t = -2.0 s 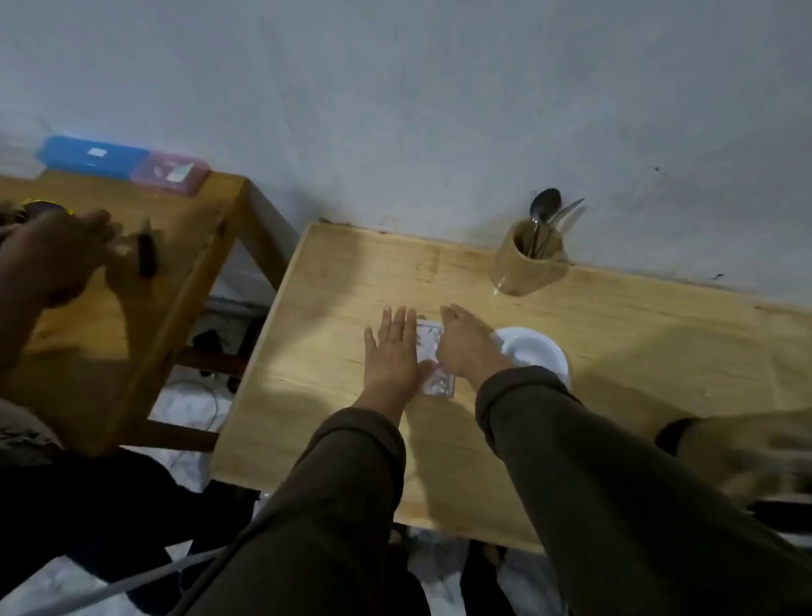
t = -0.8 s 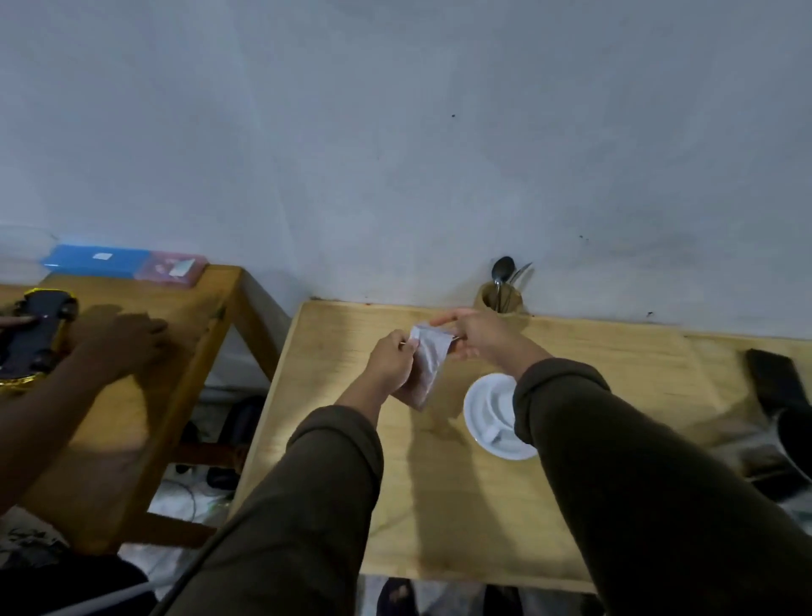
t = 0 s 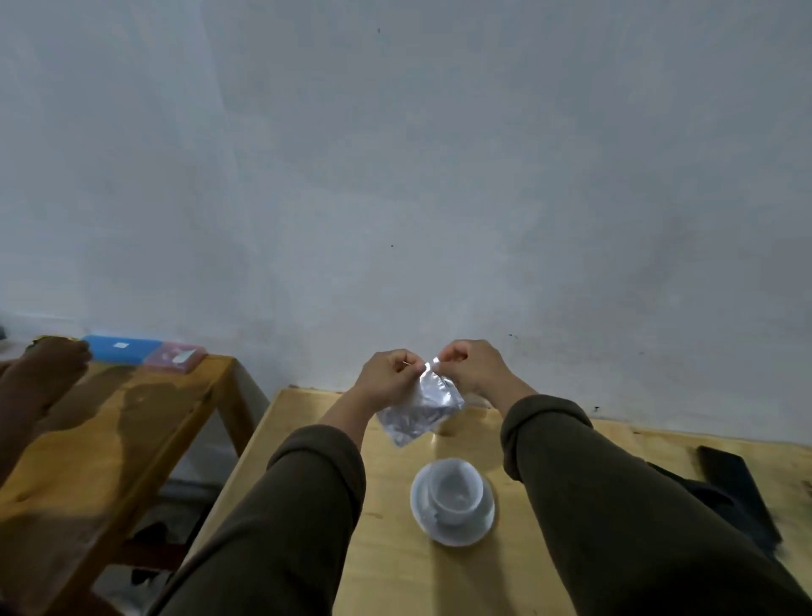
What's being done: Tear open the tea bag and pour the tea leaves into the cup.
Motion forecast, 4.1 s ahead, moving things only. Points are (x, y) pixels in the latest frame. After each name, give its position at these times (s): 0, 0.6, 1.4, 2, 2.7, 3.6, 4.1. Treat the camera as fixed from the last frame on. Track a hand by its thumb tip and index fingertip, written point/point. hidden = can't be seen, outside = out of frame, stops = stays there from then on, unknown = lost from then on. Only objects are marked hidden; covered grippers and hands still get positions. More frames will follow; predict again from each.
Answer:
silver foil tea sachet: (421, 405) (443, 413) (432, 416) (442, 427) (454, 411) stops
left hand: (421, 366)/(423, 371) (441, 366)/(445, 375) (430, 371)/(439, 379) (437, 387)/(442, 399) (437, 373)/(454, 393) (456, 375)/(462, 382) (453, 370)/(461, 380)
right hand: (433, 367)/(436, 366) (451, 369)/(451, 368) (446, 384)/(447, 385) (467, 417)/(467, 416) (480, 389)/(473, 395) (474, 376)/(467, 373) (460, 376)/(461, 374)

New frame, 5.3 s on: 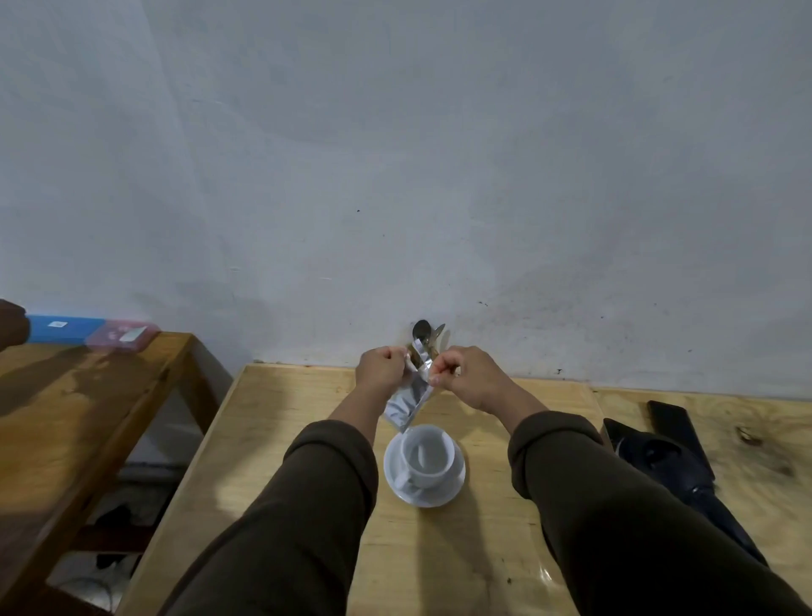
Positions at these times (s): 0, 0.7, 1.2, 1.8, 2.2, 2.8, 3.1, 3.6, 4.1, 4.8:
silver foil tea sachet: (410, 392) (408, 420) (421, 454) (416, 447) (427, 427) (427, 423) (431, 422) (430, 420) (425, 422) (428, 415)
left hand: (400, 352)/(414, 367) (396, 382)/(402, 396) (407, 423)/(398, 437) (421, 422)/(404, 429) (405, 385)/(404, 427) (407, 382)/(415, 420) (412, 380)/(422, 425) (418, 379)/(432, 422) (405, 376)/(419, 417) (406, 421)/(404, 420)
right hand: (430, 379)/(429, 379) (444, 387)/(447, 387) (431, 471)/(426, 436) (440, 449)/(435, 445) (442, 443)/(461, 448) (439, 441)/(443, 445) (434, 438)/(441, 438) (428, 435)/(448, 439) (430, 435)/(445, 440) (451, 407)/(461, 395)

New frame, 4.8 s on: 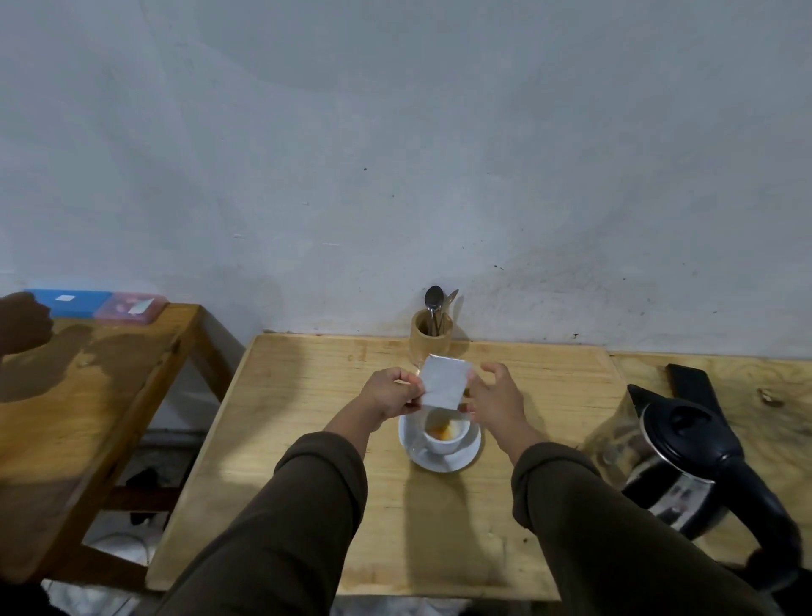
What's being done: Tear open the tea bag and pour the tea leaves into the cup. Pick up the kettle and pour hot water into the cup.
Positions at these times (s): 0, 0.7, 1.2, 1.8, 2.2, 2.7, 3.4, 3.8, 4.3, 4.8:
silver foil tea sachet: (443, 382) (370, 418) stops
steel kettle with black handle: (669, 466) (669, 466) (669, 466) (669, 466) (669, 466) (626, 461) (602, 447) (559, 446) (545, 443) (546, 443)
left hand: (421, 390)/(419, 388) (344, 430)/(345, 421) (344, 434)/(347, 425) (380, 457)/(363, 446) (474, 514)/(433, 490) (497, 522)/(468, 509) (445, 472)/(438, 493) (410, 445)/(411, 463) (419, 438)/(407, 458) (419, 438)/(408, 457)
right hand: (467, 375)/(477, 363) (372, 435)/(371, 445) (367, 436)/(376, 443) (415, 418)/(406, 405) (569, 435)/(558, 420) (726, 510)/(758, 488) (677, 441)/(694, 428) (555, 407)/(564, 368) (496, 388)/(495, 357) (491, 388)/(490, 356)

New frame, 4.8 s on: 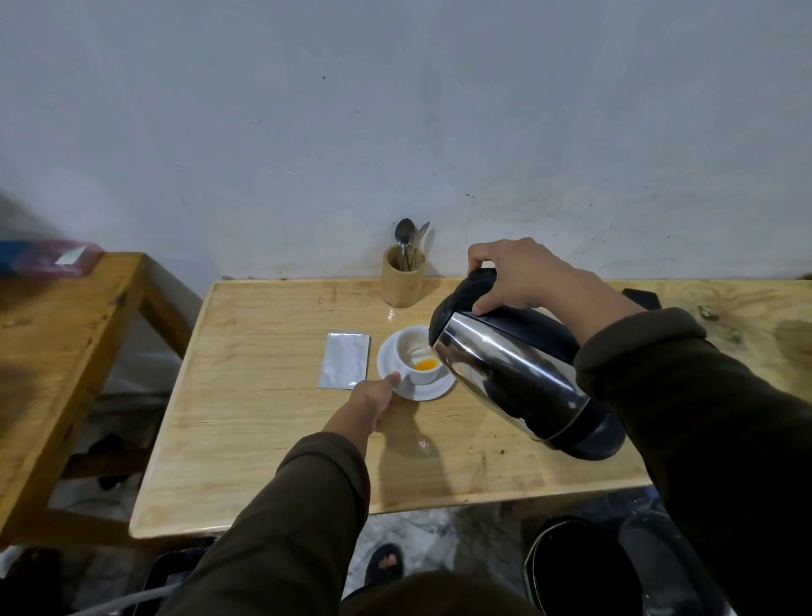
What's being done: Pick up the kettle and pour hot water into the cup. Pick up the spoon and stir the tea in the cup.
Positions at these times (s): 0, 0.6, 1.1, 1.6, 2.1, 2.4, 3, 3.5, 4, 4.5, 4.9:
steel kettle with black handle: (520, 365) (525, 367) (524, 369) (524, 369) (523, 376) (546, 369) (610, 369) (617, 382) (619, 384) (633, 369) (633, 369)
left hand: (399, 371)/(388, 391) (399, 373)/(389, 388) (399, 372)/(388, 387) (399, 373)/(388, 389) (393, 369)/(385, 387) (418, 385)/(406, 398) (483, 449)/(450, 436) (486, 453)/(448, 427) (477, 442)/(463, 440) (418, 398)/(407, 414) (403, 354)/(397, 383)
right hand: (472, 310)/(470, 279) (476, 314)/(473, 282) (474, 315)/(474, 282) (476, 314)/(476, 280) (505, 322)/(515, 294) (565, 323)/(586, 297) (673, 361)/(700, 349) (689, 407)/(714, 387) (693, 395)/(708, 369) (519, 355)/(511, 351) (429, 282)/(424, 291)

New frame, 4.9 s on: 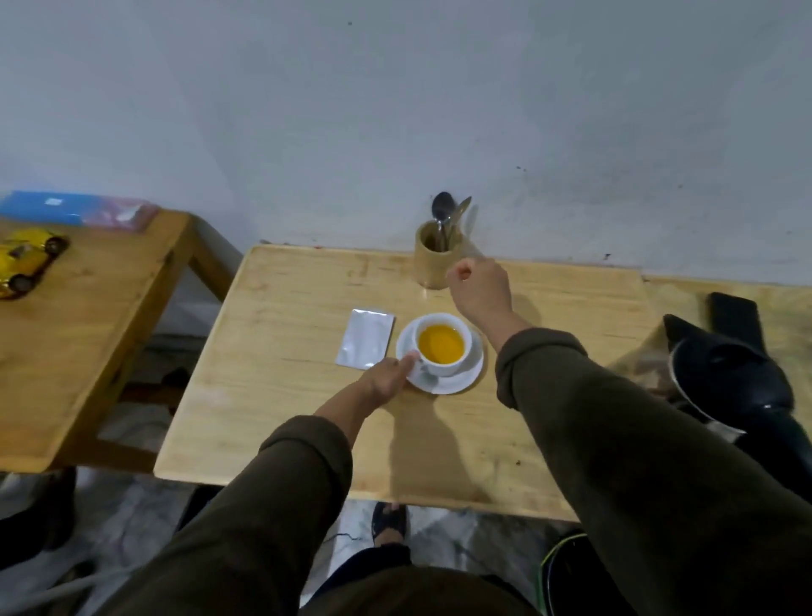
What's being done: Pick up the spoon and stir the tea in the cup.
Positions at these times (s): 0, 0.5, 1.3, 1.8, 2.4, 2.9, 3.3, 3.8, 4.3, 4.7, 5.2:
metal spoon: (453, 222) (453, 222) (465, 197) (466, 311) (466, 324) (447, 329) (448, 326) (444, 332) (441, 331) (451, 331) (454, 333)
left hand: (421, 344)/(415, 370) (424, 363)/(414, 377) (421, 369)/(414, 375) (424, 359)/(415, 375) stops
right hand: (456, 269)/(451, 278) (433, 240)/(439, 244) (457, 211)/(458, 192) (467, 308)/(464, 311) (474, 317)/(465, 317) (448, 320)/(442, 323) (448, 312)/(445, 305) (445, 314)/(446, 315) (444, 324)/(438, 323) (456, 323)/(449, 321) (454, 321)/(451, 323)

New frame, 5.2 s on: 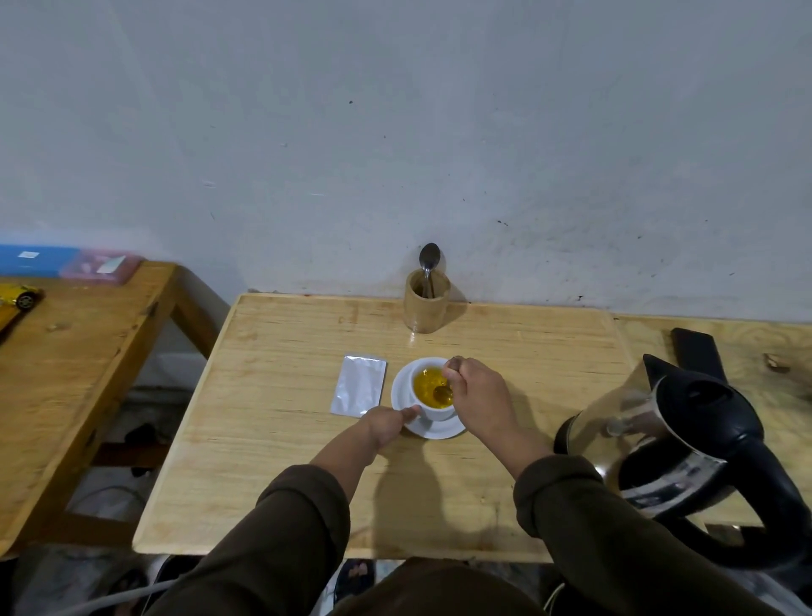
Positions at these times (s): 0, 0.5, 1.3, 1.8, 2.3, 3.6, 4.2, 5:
metal spoon: (449, 377) (444, 380) (450, 376) (442, 381) (444, 378) (471, 458) (502, 421) (502, 421)
left hand: (418, 404)/(406, 420) (419, 405)/(407, 421) (422, 404)/(409, 422) (425, 403)/(409, 422) (426, 401)/(410, 423) (416, 404)/(393, 399) stops
right hand: (451, 366)/(447, 367) (446, 370)/(442, 376) (455, 362)/(449, 366) (441, 371)/(439, 376) (445, 372)/(435, 368) (476, 484)/(476, 476) (512, 440)/(506, 435) (508, 435)/(516, 444)

